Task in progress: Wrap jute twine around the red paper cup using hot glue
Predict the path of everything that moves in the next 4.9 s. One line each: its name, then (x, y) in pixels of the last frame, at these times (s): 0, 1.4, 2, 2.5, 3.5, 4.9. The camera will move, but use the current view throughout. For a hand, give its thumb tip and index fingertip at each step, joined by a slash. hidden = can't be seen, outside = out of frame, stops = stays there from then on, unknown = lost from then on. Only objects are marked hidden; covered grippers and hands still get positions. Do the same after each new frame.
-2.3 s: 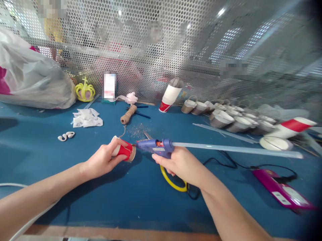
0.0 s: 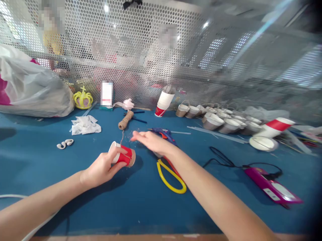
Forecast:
red paper cup: (124, 156) (125, 158) (125, 159) (124, 159) (118, 151) (126, 162)
jute twine strand: (123, 137) (134, 144) (132, 144) (129, 142) (131, 141) (129, 142)
left hand: (123, 162)/(126, 156) (125, 162)/(126, 148) (124, 163)/(126, 150) (123, 162)/(125, 149) (121, 149)/(119, 141) (126, 165)/(132, 157)
right hand: (134, 132)/(135, 142) (131, 135)/(127, 140) (128, 139)/(125, 144) (125, 143)/(124, 149) (127, 156)/(131, 156) (123, 121)/(124, 129)

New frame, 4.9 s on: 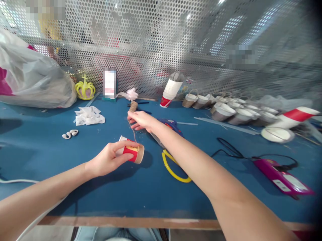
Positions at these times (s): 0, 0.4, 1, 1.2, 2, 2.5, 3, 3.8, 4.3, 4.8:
blue hot glue gun: (171, 125) (171, 125) (169, 125) (169, 125) (167, 143) (160, 150) (161, 149) (160, 142) (159, 143) (161, 149)
jute twine strand: (134, 133) (125, 129) (134, 130) stops
left hand: (132, 155)/(138, 147) (132, 155)/(138, 144) (131, 149)/(131, 146) (128, 144)/(130, 146) (125, 144)/(125, 145) (125, 143)/(125, 143) (126, 144)/(126, 145) stops
right hand: (128, 111)/(128, 120) (120, 110)/(117, 119) (170, 125)/(173, 128) (172, 131)/(174, 133) (161, 151)/(163, 155) (157, 156)/(155, 157) (158, 156)/(156, 157) (157, 150)/(157, 154) (157, 150)/(157, 155) (158, 156)/(156, 156)

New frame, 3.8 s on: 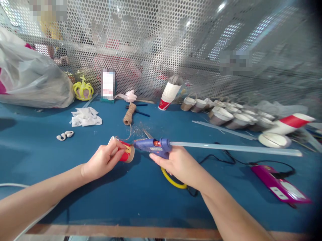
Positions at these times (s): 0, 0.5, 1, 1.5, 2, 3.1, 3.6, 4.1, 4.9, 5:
blue hot glue gun: (155, 147) (155, 147) (157, 153) (153, 145) (156, 151) (153, 144) (156, 154) (172, 121) (168, 131) (168, 131)
jute twine strand: (130, 132) (130, 132) (130, 132) (130, 132) (130, 132) (130, 132) (130, 132) (130, 132) (122, 143) (123, 141)
left hand: (121, 151)/(123, 152) (122, 150)/(123, 151) (121, 149)/(123, 149) (122, 154)/(124, 154) (121, 150)/(122, 149) (122, 153)/(124, 153) (121, 148)/(122, 148) (120, 149)/(121, 148) (125, 165)/(129, 165) (125, 164)/(130, 162)
right hand: (153, 154)/(153, 158) (152, 154)/(153, 159) (154, 160)/(152, 160) (150, 153)/(155, 162) (154, 159)/(153, 160) (151, 153)/(156, 162) (153, 162)/(155, 167) (171, 125)/(174, 133) (118, 136)/(114, 142) (121, 135)/(120, 137)

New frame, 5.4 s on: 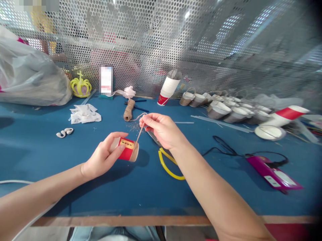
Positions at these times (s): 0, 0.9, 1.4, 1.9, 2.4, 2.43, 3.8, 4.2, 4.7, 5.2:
red paper cup: (126, 149) (129, 152) (127, 151) (120, 141) (122, 143) (122, 143) (122, 141) (120, 142) (127, 150) (126, 151)
jute twine strand: (139, 134) (136, 136) (130, 132) (132, 128) (130, 129) (131, 129) (131, 127) (132, 126) (130, 126) (132, 126)
left hand: (123, 146)/(126, 136) (121, 152)/(128, 143) (119, 153)/(126, 145) (116, 135)/(119, 130) (119, 139)/(122, 134) (119, 140)/(122, 134) (120, 136)/(122, 128) (121, 136)/(125, 129) (125, 152)/(133, 141) (126, 154)/(134, 138)
right hand: (141, 117)/(141, 122) (132, 126)/(133, 131) (127, 134)/(128, 139) (132, 127)/(135, 137) (130, 144)/(135, 146) (130, 144)/(135, 146) (130, 147)/(136, 148) (132, 148)/(136, 148) (134, 121)/(119, 131) (136, 126)/(129, 134)

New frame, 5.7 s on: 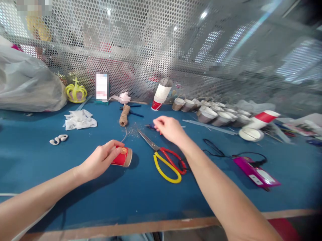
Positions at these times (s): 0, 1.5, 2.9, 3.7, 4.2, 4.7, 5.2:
blue hot glue gun: (153, 127) (150, 153) (151, 148) (150, 144) (152, 145) (153, 151) (151, 155)
left hand: (121, 149)/(124, 148) (119, 143)/(119, 145) (117, 148)/(119, 145) (117, 150)/(121, 145) (118, 151)/(121, 147) (118, 148)/(120, 144) (118, 147)/(119, 143)
right hand: (151, 123)/(151, 128) (147, 161)/(152, 167) (148, 156)/(155, 164) (146, 153)/(153, 162) (148, 155)/(155, 164) (148, 160)/(153, 165) (148, 163)/(152, 168)

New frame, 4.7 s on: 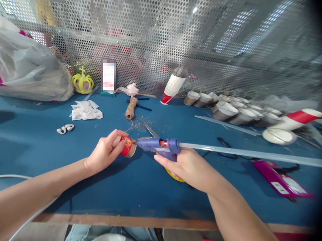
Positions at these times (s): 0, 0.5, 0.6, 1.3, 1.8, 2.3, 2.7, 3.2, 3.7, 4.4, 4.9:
blue hot glue gun: (161, 147) (160, 151) (160, 151) (160, 149) (159, 152) (159, 149) (159, 145) (157, 141) (157, 151) (157, 136) (167, 118)
right hand: (156, 156)/(161, 162) (155, 159)/(160, 165) (155, 159)/(160, 165) (156, 158)/(164, 166) (156, 160)/(159, 164) (156, 158)/(156, 159) (155, 153)/(162, 161) (153, 151)/(163, 160) (154, 160)/(163, 170) (152, 146)/(156, 152) (165, 117)/(168, 126)

